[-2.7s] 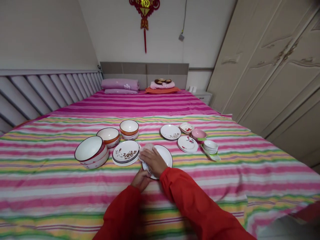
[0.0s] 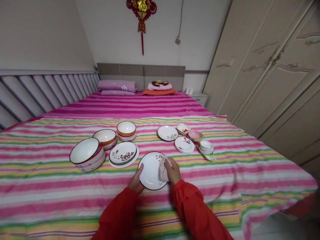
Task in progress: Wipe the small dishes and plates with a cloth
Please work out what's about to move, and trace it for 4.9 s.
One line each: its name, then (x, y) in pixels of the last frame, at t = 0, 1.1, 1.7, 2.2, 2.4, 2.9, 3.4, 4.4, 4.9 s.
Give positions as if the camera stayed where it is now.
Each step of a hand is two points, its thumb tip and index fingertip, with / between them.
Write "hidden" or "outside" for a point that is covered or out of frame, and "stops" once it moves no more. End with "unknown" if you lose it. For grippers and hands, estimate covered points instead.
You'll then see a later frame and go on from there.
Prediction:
pale pink cloth: (163, 169) (166, 176) (148, 170) (161, 157) (154, 170) (161, 158) (153, 169) (174, 154) (148, 155)
left hand: (145, 164)/(152, 163) (143, 164)/(151, 160) (144, 163)/(155, 163) (143, 162)/(154, 159) (143, 163)/(155, 162) (144, 162)/(154, 159) (142, 162)/(152, 160) (140, 162)/(152, 158) (139, 162)/(151, 157)
right hand: (164, 159)/(162, 160) (168, 167)/(168, 160) (144, 182)/(142, 170) (160, 170)/(158, 159) (152, 186)/(148, 174) (160, 167)/(156, 158) (154, 181)/(148, 175) (172, 150)/(173, 150) (143, 160)/(142, 157)

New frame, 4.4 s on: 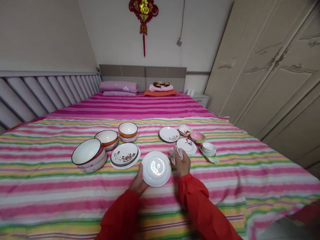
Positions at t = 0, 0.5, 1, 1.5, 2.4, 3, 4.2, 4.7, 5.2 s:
white plate with pale floral pattern: (156, 169) (156, 171) (156, 170) (156, 170) (157, 171) (157, 170) (155, 159) (154, 169) (155, 168)
pale pink cloth: (175, 155) (149, 156) (157, 175) (156, 156) (157, 158) (149, 166) (159, 166) (155, 178) (146, 165)
left hand: (141, 164)/(153, 159) (140, 163)/(152, 159) (142, 163)/(156, 163) (142, 163)/(154, 159) (141, 163)/(154, 159) (139, 163)/(154, 162) (134, 163)/(151, 158) (139, 163)/(151, 158) (138, 163)/(151, 160)
right hand: (174, 151)/(174, 152) (144, 161)/(143, 158) (160, 191)/(153, 182) (157, 157)/(154, 153) (156, 167)/(153, 159) (145, 180)/(140, 171) (161, 168)/(156, 165) (160, 183)/(153, 178) (142, 178)/(138, 168)

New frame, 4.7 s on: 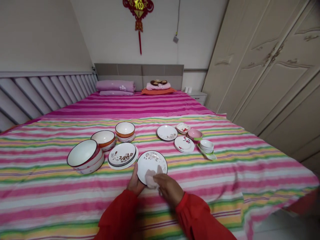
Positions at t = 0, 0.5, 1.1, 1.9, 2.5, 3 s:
pale pink cloth: (153, 177) (144, 165) (157, 172) (162, 170) (154, 157) (169, 168)
left hand: (137, 163)/(149, 158) (136, 163)/(148, 160) (139, 163)/(153, 162) (140, 163)/(153, 160) (140, 162)/(150, 158) (143, 165)/(149, 162)
right hand: (158, 182)/(151, 178) (140, 178)/(136, 168) (153, 187)/(149, 175) (161, 173)/(158, 162) (150, 166)/(147, 157) (175, 160)/(171, 158)

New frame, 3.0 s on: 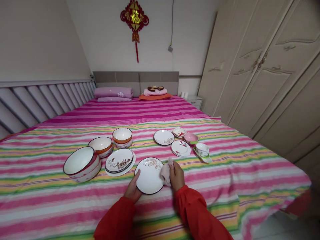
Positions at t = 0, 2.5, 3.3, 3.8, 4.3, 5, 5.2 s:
white plate with pale floral pattern: (150, 176) (164, 136) stops
white plate with dark brown flowers: (119, 160) (119, 160) (120, 159) (118, 161) (117, 164) (148, 166) (149, 167)
pale pink cloth: (166, 173) (173, 174) (173, 174) (173, 175) (173, 174) (173, 174) (171, 171)
left hand: (141, 170)/(147, 168) (153, 149)/(151, 147) (116, 164)/(108, 169) (109, 163)/(105, 162) (112, 171)/(110, 164) (146, 173)/(145, 164) (145, 169)/(146, 163)
right hand: (172, 164)/(169, 163) (177, 167)/(175, 164) (177, 167)/(175, 164) (178, 167)/(175, 164) (177, 167)/(175, 164) (177, 166)/(178, 163) (176, 162)/(178, 161)

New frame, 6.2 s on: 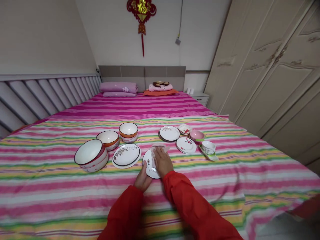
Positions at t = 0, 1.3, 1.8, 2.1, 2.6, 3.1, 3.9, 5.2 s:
white plate with dark brown flowers: (156, 163) (158, 163) (159, 165) (159, 165) (163, 157) (160, 166) stops
pale pink cloth: (159, 153) (152, 170) (164, 167) (161, 167) (176, 159) (171, 156) (168, 171) (162, 156)
left hand: (147, 160)/(153, 155) (146, 160)/(158, 159) (150, 161)/(158, 158) (148, 160)/(157, 157) (146, 160)/(152, 155) (147, 160)/(156, 156) (149, 161)/(158, 157) (147, 161)/(155, 156)
right hand: (155, 158)/(153, 150) (149, 175)/(146, 165) (159, 175)/(159, 162) (161, 179)/(155, 169) (169, 155)/(168, 154) (168, 155)/(167, 149) (164, 182)/(162, 170) (161, 159)/(160, 152)

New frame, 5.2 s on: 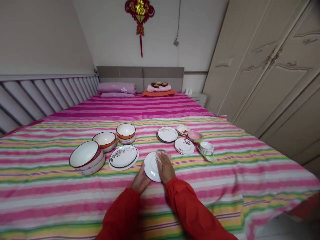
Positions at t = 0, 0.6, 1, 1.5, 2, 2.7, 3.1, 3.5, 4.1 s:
white plate with dark brown flowers: (157, 167) (157, 167) (157, 166) (151, 158) (153, 166) stops
pale pink cloth: (160, 157) (152, 157) (172, 164) (159, 164) (147, 166) (147, 173) (161, 156) (154, 171) (162, 158)
left hand: (144, 163)/(153, 157) (144, 163)/(152, 157) (143, 163)/(153, 157) (138, 161)/(152, 157) (140, 161)/(152, 157) (139, 162)/(153, 161) (142, 162)/(152, 156) (139, 161)/(155, 159) (142, 162)/(153, 157)
right hand: (158, 161)/(157, 153) (150, 162)/(147, 155) (167, 156)/(167, 160) (158, 165)/(155, 165) (143, 176)/(140, 165) (143, 183)/(141, 170) (156, 161)/(156, 151) (150, 182)/(147, 169) (160, 158)/(160, 150)

